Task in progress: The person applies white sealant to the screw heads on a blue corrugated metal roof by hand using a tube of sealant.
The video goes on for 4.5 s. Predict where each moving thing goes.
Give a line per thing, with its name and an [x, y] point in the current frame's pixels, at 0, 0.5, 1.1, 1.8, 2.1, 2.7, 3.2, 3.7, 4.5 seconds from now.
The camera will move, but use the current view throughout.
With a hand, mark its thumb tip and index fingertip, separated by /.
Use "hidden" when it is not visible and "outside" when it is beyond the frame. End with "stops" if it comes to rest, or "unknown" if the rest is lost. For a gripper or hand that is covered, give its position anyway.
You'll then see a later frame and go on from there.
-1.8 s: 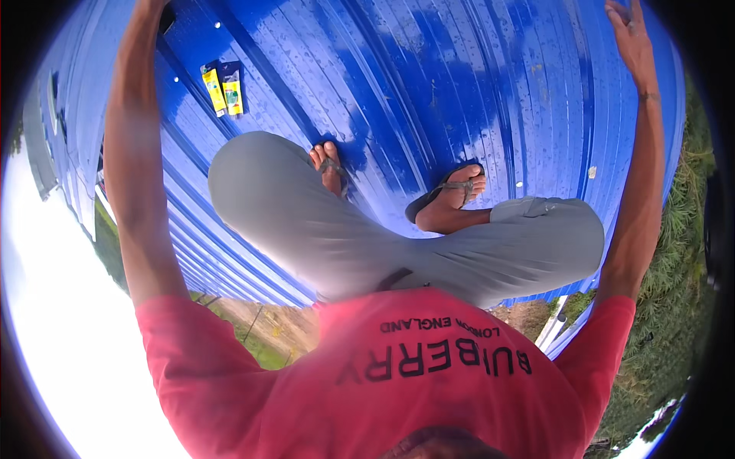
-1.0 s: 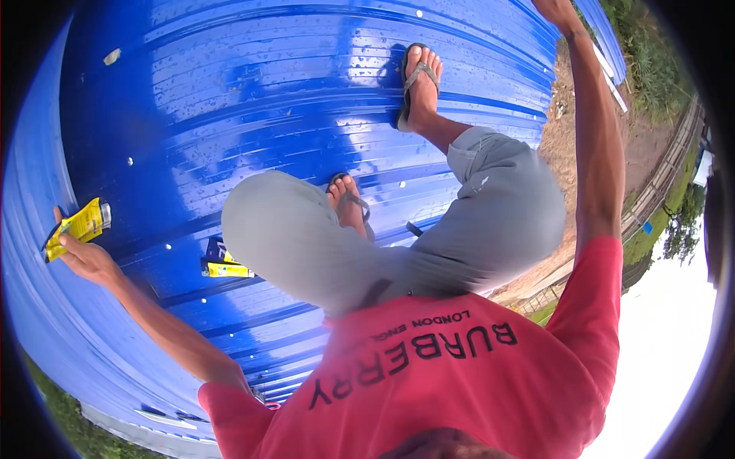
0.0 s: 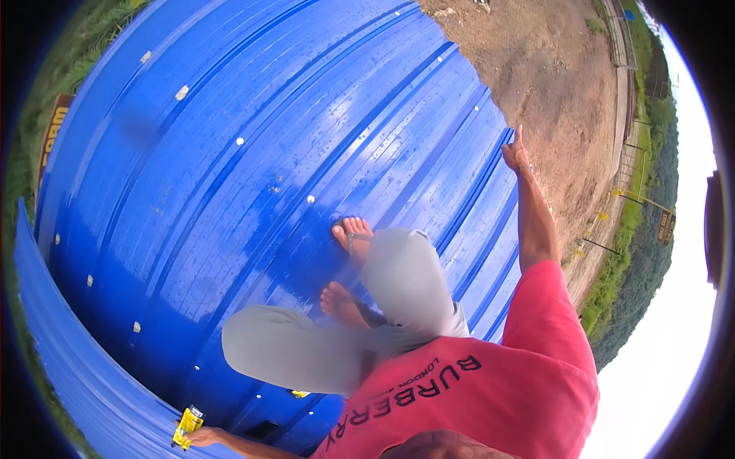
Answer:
yellow sealant pouch: [188, 427] [184, 435] [207, 220] [228, 199] [231, 200] [238, 207] [243, 233] [240, 250] [241, 251]
left hand: [183, 438]/[179, 431] [179, 441]/[174, 431] [212, 225]/[207, 206] [257, 219]/[249, 196] [270, 225]/[268, 206] [255, 233]/[257, 220] [251, 237]/[254, 231] [242, 249]/[246, 237] [228, 248]/[233, 239]
right hand: [501, 145]/[520, 124] [341, 72]/[356, 40] [279, 101]/[289, 58] [222, 176]/[220, 114] [221, 177]/[223, 112] [233, 186]/[228, 122] [239, 205]/[216, 173] [238, 207]/[232, 215] [244, 214]/[232, 225]

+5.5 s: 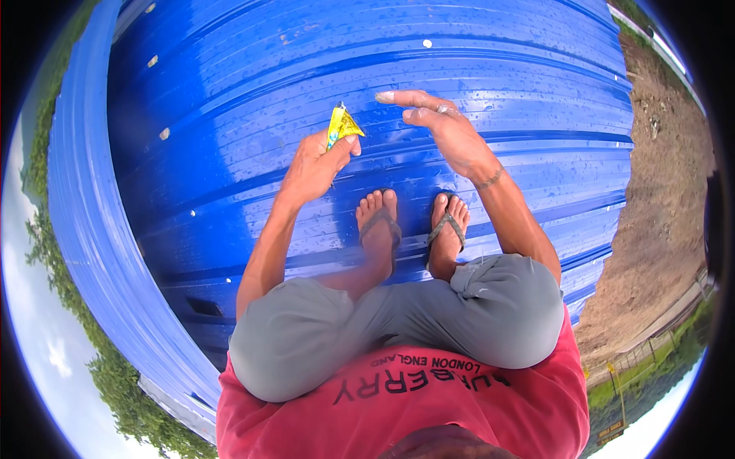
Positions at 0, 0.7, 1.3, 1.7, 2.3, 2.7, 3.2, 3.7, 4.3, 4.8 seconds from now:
yellow sealant pouch: [340, 134] [347, 136] [353, 133] [347, 129] [309, 170] [315, 167] [312, 172] [312, 169] stops
left hand: [354, 139]/[356, 153] [346, 130]/[349, 127] [349, 127]/[351, 130] [342, 128]/[341, 129] [311, 165]/[317, 176] stops
right hand: [409, 118]/[384, 102] [396, 123]/[367, 111] [396, 119]/[368, 115] [411, 107]/[382, 103] [445, 64]/[433, 42] [443, 70]/[432, 47] [443, 62]/[431, 41] [436, 70]/[425, 49] [450, 71]/[433, 42] [431, 81]/[428, 45]

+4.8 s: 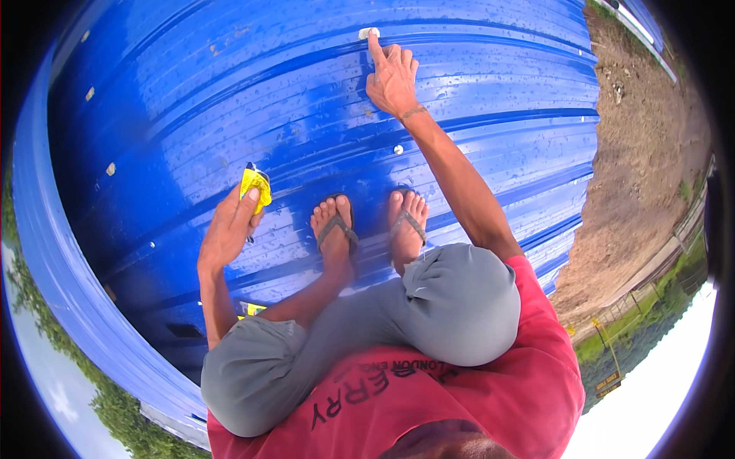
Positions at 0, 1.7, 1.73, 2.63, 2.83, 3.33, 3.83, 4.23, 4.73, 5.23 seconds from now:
right hand: [376, 74]/[371, 35] [386, 69]/[367, 40] [388, 69]/[370, 40] [391, 74]/[373, 43] [386, 70]/[369, 41] [386, 65]/[371, 37] [391, 70]/[369, 40] [388, 71]/[372, 39] stops

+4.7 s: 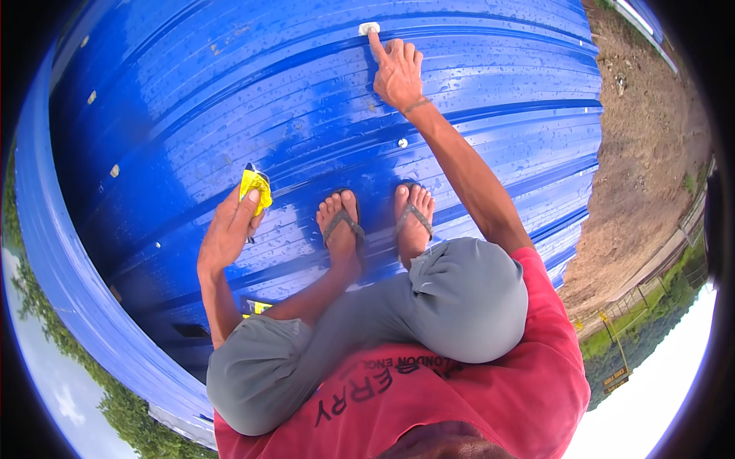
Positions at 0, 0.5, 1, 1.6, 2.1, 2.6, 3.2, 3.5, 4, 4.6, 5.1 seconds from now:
yellow sealant pouch: [255, 192] [255, 192] [254, 192] [254, 194] [260, 188] [258, 193] [260, 191] [260, 191] [259, 191] [258, 191] [256, 164]
left hand: [255, 190]/[262, 205] [255, 189]/[261, 206] [254, 190]/[259, 208] [254, 189]/[264, 203] [261, 186]/[270, 197] [259, 188]/[270, 200] [262, 187]/[270, 200] [261, 189]/[268, 203] [261, 188]/[268, 203] [259, 189]/[267, 202] [257, 169]/[270, 167]
right hand: [383, 65]/[371, 33] [387, 67]/[372, 37] [391, 67]/[377, 36] [377, 71]/[356, 39] [388, 62]/[372, 31] [376, 51]/[363, 27] [386, 57]/[372, 28] [382, 66]/[370, 33] [381, 66]/[369, 36] [396, 66]/[381, 34] outside

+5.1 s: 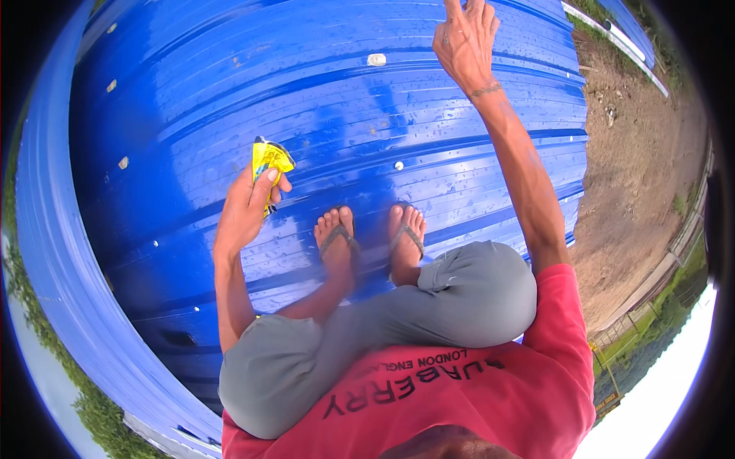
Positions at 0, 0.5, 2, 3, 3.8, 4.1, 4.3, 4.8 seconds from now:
yellow sealant pouch: [270, 168] [200, 207] [207, 210] [146, 308] [211, 329] [217, 318] [223, 319] [222, 323]
left hand: [271, 171]/[281, 173] [200, 215]/[208, 219] [195, 210]/[204, 207] [150, 315]/[145, 302] [212, 326]/[218, 322] [215, 313]/[221, 307] [221, 314]/[227, 308] [222, 318]/[229, 313]
right hand: [448, 21]/outside [226, 37]/[188, 20] [225, 179]/[204, 189] [168, 128]/[151, 117] [174, 233]/[161, 233] [166, 228]/[155, 229] [168, 227]/[156, 226] [181, 228]/[162, 228]

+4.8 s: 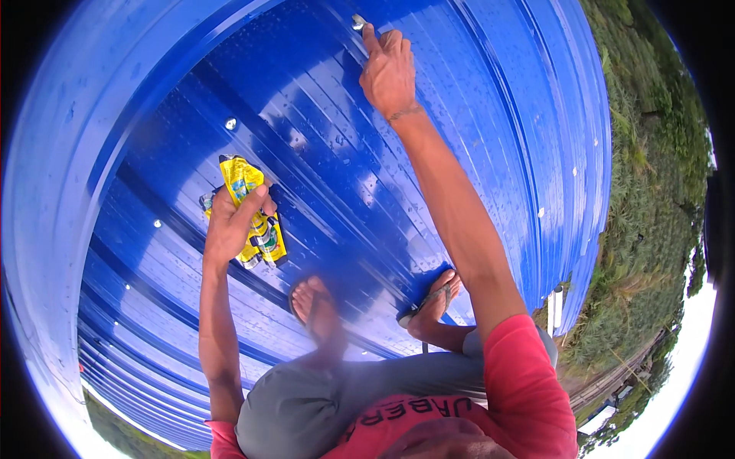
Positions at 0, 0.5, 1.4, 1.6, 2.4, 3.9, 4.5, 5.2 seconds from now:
yellow sealant pouch: [243, 187] [220, 217] [218, 224] [219, 223] [222, 223] stops
left hand: [264, 186]/[269, 189] [236, 214]/[243, 217] [236, 222]/[244, 225] [236, 222]/[243, 225] [240, 221]/[248, 227] [241, 226]/[248, 229] [239, 229]/[244, 235] [240, 228]/[247, 235]
right hand: [373, 63]/[366, 30] [374, 41]/[363, 13] [374, 48]/[365, 18] [365, 59]/[369, 24] [372, 47]/[365, 13] [372, 64]/[368, 20] [373, 65]/[369, 23] [377, 58]/[371, 21]

